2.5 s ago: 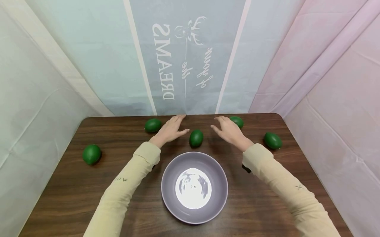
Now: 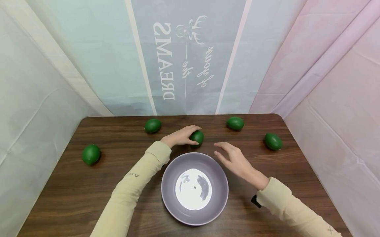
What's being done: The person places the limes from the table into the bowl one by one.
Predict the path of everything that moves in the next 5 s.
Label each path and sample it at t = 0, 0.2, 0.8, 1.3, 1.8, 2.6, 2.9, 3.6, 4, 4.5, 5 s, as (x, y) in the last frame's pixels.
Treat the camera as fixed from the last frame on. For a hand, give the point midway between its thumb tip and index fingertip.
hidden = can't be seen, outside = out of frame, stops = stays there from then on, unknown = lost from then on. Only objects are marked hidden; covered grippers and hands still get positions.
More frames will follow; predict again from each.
green lime: (197, 138) (197, 138) (198, 138) (198, 138) (196, 139) (195, 140) (194, 139) (190, 136) (189, 136) (187, 136) (185, 136)
left hand: (203, 136) (203, 136) (204, 137) (204, 138) (204, 141) (202, 143) (201, 141) (197, 138) (196, 138) (194, 138) (192, 139)
right hand: (218, 150) (218, 152) (217, 157) (217, 158) stops

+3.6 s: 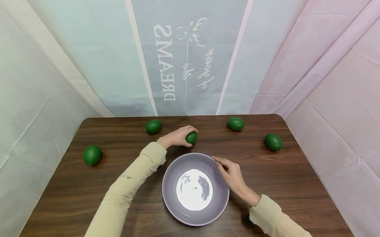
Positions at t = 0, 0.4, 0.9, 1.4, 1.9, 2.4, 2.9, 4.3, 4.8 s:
green lime: (191, 138) (190, 137) (188, 137) (186, 138) (185, 139) (184, 140) (184, 142) (187, 154) (188, 159)
left hand: (198, 139) (197, 139) (194, 140) (192, 140) (193, 141) (192, 143) (192, 144) (194, 157) (196, 162)

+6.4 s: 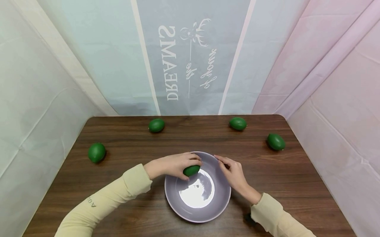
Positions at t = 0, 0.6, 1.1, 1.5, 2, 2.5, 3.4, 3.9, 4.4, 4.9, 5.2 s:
left hand: (198, 174) (199, 177) (199, 179) (199, 179) (200, 177) (202, 169) (196, 156) (193, 151) (189, 146) (184, 142) (182, 141)

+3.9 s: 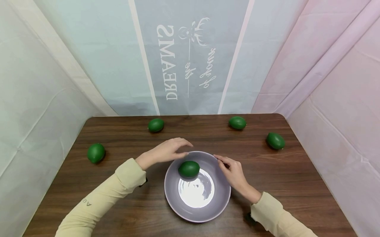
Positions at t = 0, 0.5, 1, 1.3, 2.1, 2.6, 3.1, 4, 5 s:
left hand: (192, 151) (188, 146) (184, 142) (182, 141) (176, 135) (172, 132) (170, 129) (165, 126) (163, 125)

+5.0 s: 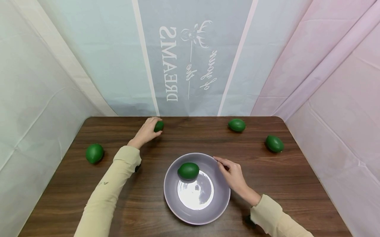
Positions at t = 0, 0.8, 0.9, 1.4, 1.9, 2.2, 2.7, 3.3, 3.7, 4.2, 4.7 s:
green lime: (157, 126) (157, 126) (157, 126) (157, 126) (159, 130) (159, 130) (159, 130) (158, 131) (158, 132) stops
left hand: (163, 126) (163, 125) (163, 125) (163, 126) (164, 130) (164, 130) (164, 130) (164, 131) (164, 131) (165, 132) (166, 134)

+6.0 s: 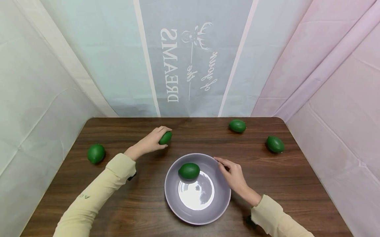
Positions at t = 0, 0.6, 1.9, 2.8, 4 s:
green lime: (165, 138) (167, 139) (169, 144) (173, 148) (179, 156)
left hand: (172, 138) (173, 140) (177, 145) (181, 150) (187, 159)

